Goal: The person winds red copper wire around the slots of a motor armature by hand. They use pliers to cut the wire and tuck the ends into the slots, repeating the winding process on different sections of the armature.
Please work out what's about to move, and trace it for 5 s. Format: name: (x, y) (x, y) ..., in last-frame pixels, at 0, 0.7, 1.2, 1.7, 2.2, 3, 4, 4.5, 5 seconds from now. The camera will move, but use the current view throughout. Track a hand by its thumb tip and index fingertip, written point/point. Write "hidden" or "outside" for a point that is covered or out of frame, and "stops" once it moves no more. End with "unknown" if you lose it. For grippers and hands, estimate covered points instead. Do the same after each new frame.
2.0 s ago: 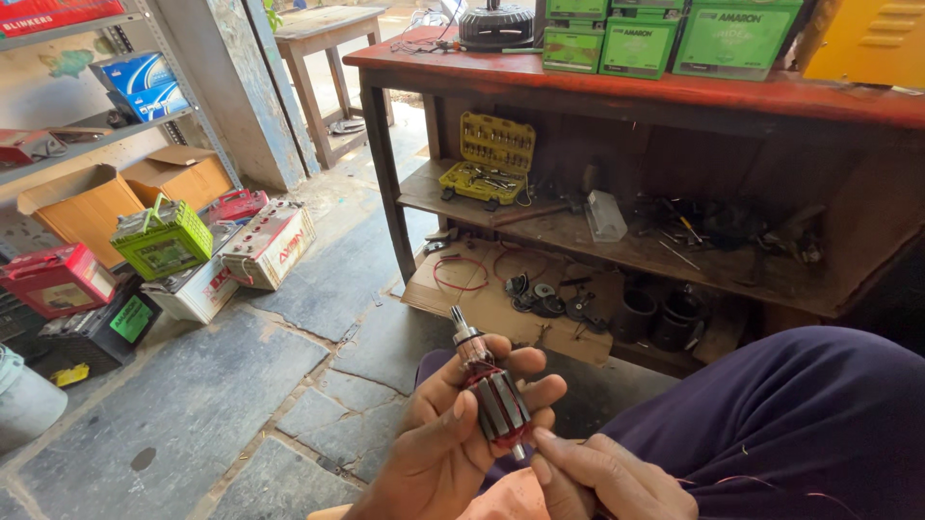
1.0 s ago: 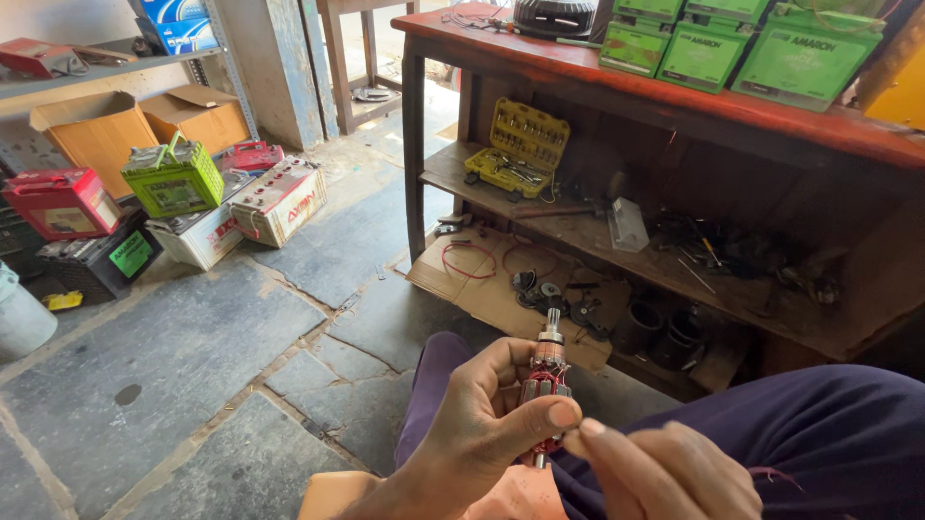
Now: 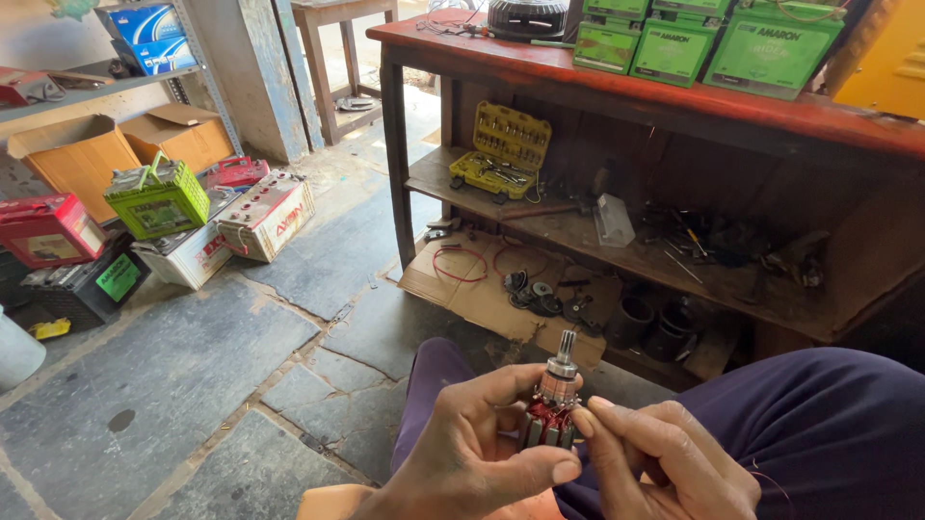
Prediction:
motor armature with red windings: (552, 413) (549, 433) (522, 395) (507, 371) (522, 382) (525, 393) (542, 409) (547, 416) (552, 432)
thin red copper wire: (584, 406) (584, 412) (564, 411) (535, 443) (543, 447) (550, 400) (564, 383) (569, 394) (589, 415)
left hand: (564, 463)/(573, 385) (540, 473)/(581, 416) (499, 405)/(534, 346) (479, 355)/(517, 328) (526, 386)/(527, 349) (537, 400)/(542, 369) (540, 428)/(573, 385) (544, 435)/(573, 387) (548, 473)/(590, 403)
right hand: (586, 408)/(607, 398) (588, 415)/(589, 404) (577, 428)/(581, 405) (542, 461)/(550, 436) (552, 448)/(560, 439) (550, 400)/(564, 387) (568, 387)/(580, 373) (574, 395)/(584, 382) (599, 413)/(612, 399)

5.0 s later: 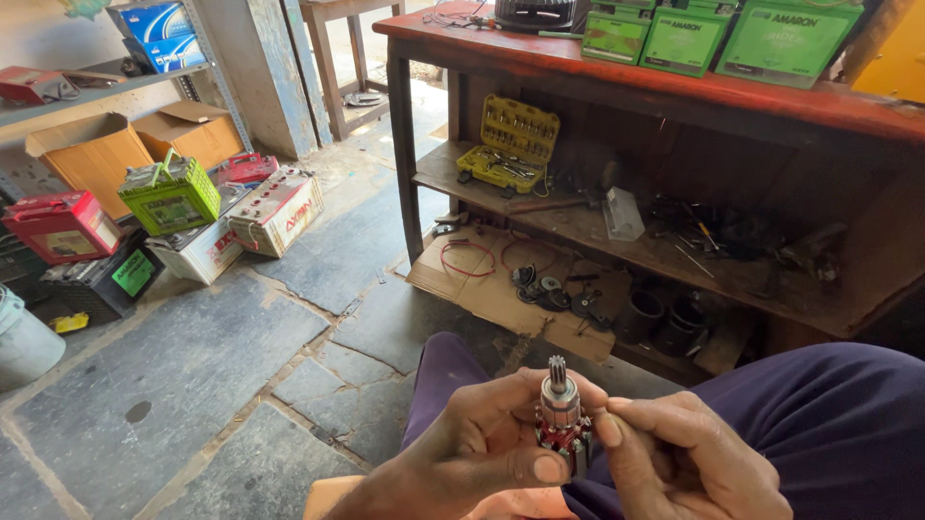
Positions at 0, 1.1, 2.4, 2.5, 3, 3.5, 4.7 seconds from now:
motor armature with red windings: (561, 428) (524, 388) (511, 353) (513, 353) (525, 376) (532, 389) (556, 411)
thin red copper wire: (598, 410) (556, 406) (546, 405) (543, 412) (544, 401) (553, 389) (588, 399)
left hand: (557, 468)/(599, 398) (489, 369)/(551, 346) (496, 332)/(515, 339) (503, 340)/(519, 341) (527, 367)/(531, 359) (533, 386)/(543, 373) (563, 454)/(577, 388)
right hand: (608, 408)/(621, 394) (566, 419)/(571, 397) (558, 436)/(557, 416) (557, 433)/(558, 414) (553, 412)/(560, 385) (559, 399)/(566, 374) (590, 403)/(611, 388)

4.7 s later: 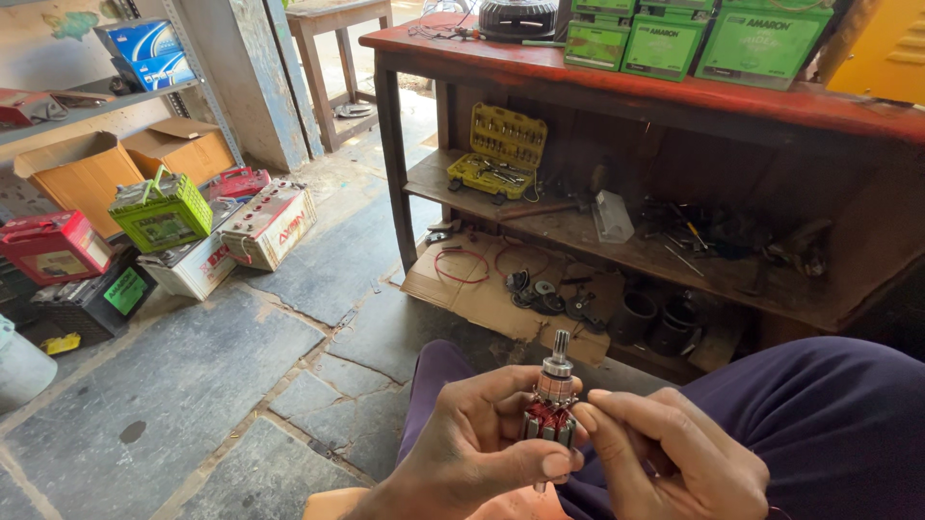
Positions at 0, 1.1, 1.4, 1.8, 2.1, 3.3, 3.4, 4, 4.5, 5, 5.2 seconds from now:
motor armature with red windings: (551, 413) (543, 443) (533, 431) (510, 400) (514, 389) (525, 403) (528, 406) (537, 412) (551, 417) (548, 444) (541, 450)
thin red copper wire: (582, 400) (582, 412) (568, 414) (546, 433) (549, 436) (558, 418) (557, 411) (569, 400) (579, 401) (585, 409) (576, 417)
left hand: (558, 456)/(571, 389) (533, 483)/(579, 422) (514, 461)/(559, 399) (478, 394)/(531, 350) (482, 378)/(531, 344) (532, 405)/(537, 372) (535, 410)/(541, 374) (554, 449)/(560, 385) (559, 457)/(577, 384) (543, 481)/(579, 420) (536, 487)/(575, 428)
right hand: (585, 403)/(604, 388) (588, 415)/(594, 405) (581, 418)/(582, 407) (550, 443)/(565, 416) (554, 438)/(565, 425) (563, 421)/(575, 400) (561, 412)/(574, 393) (569, 399)/(587, 385) (586, 406)/(592, 395) (592, 419)/(594, 406) (582, 425)/(582, 416)

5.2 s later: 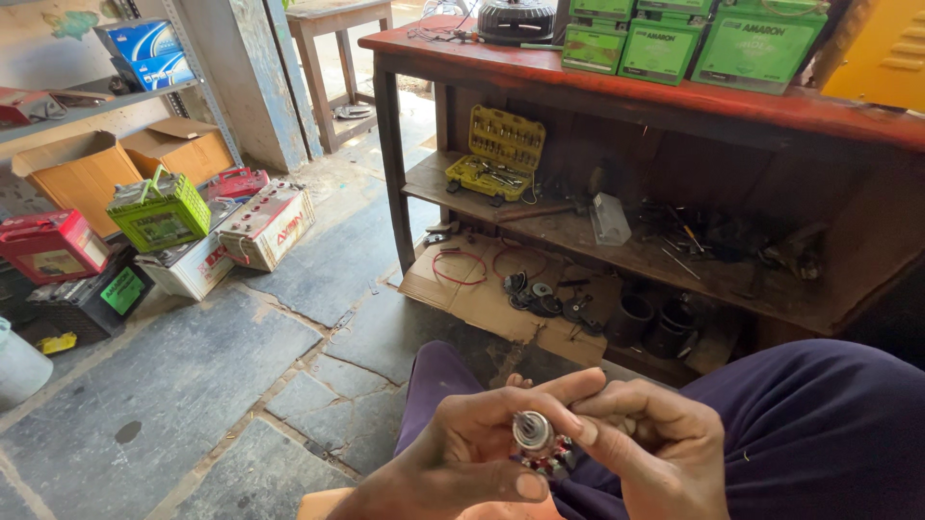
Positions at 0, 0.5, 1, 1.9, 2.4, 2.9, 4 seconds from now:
motor armature with red windings: (541, 445) (493, 422) (475, 387) (500, 394) (512, 401) (523, 401) (532, 434)
thin red copper wire: (575, 415) (539, 466) (513, 458) (527, 446) (540, 405) (551, 406) (570, 403)
left hand: (535, 481)/(574, 424) (465, 424)/(521, 370) (437, 367)/(501, 335) (512, 401)/(509, 355) (523, 417)/(523, 368) (544, 451)/(542, 377) (529, 476)/(565, 410)
right hand: (581, 423)/(581, 414) (549, 462)/(547, 431) (509, 474)/(495, 438) (537, 460)/(546, 430) (544, 409)/(560, 390) (554, 407)/(574, 384) (582, 408)/(578, 394)

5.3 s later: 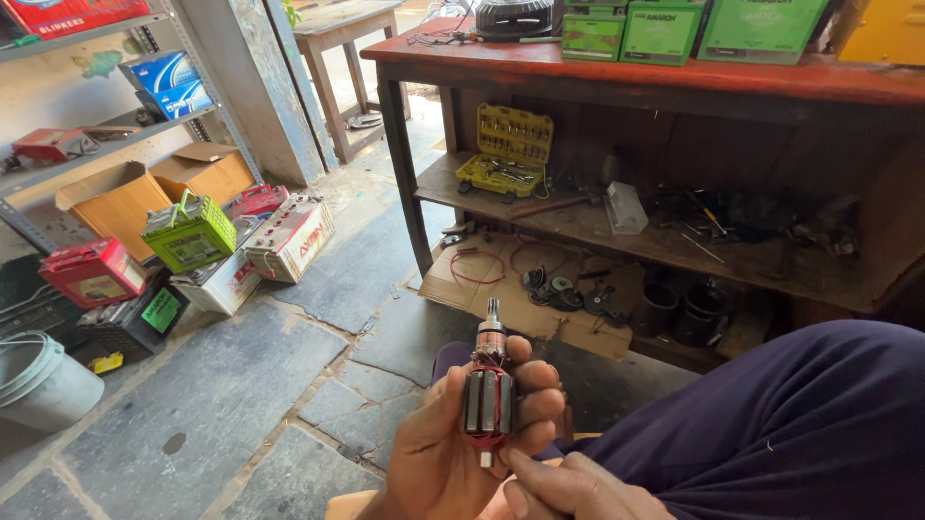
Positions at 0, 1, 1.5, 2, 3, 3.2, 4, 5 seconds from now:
motor armature with red windings: (488, 390) (497, 388) (515, 385) (532, 396) (546, 409) (548, 411) (645, 308) (632, 132)
thin red copper wire: (504, 467) (522, 440) (536, 420) (557, 404) (573, 406) (583, 410) (681, 298) hidden
left hand: (451, 367)/(522, 346) (518, 393)/(509, 356) (529, 388)/(529, 370) (543, 428)/(547, 370) (569, 449)/(565, 383) (572, 455)/(563, 385) (652, 359)/(685, 272) (618, 123)/(637, 99)
right hand: (523, 491)/(525, 450) (536, 446)/(538, 440) (542, 429)/(551, 405) (561, 405)/(573, 386) (575, 401)/(598, 397) (584, 406)/(611, 406) (694, 302)/(701, 280) (787, 358)/(790, 361)

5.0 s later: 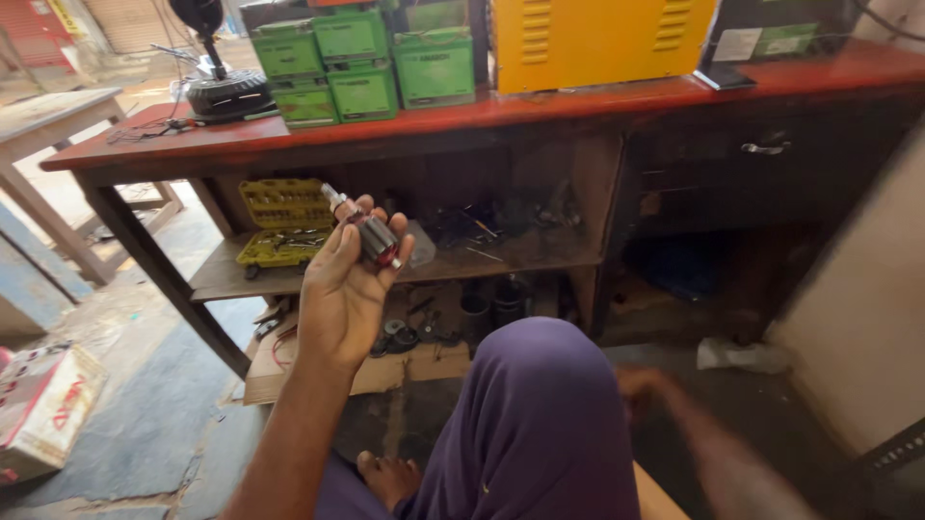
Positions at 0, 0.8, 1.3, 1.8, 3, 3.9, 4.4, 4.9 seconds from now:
motor armature with red windings: (367, 233) (205, 227) (270, 420) outside outside (264, 494) (273, 495) (310, 507)
thin red copper wire: hidden hidden hidden (311, 485) (355, 499) outside outside outside
left hand: (349, 229)/(365, 203) (160, 237)/(200, 189) (222, 463)/(300, 364) outside/(296, 494) outside/(328, 500) (222, 504)/(270, 446) (261, 496)/(277, 460) (314, 494)/(315, 472)
right hand: (588, 365)/(592, 367) (711, 32)/(701, 40) unknown

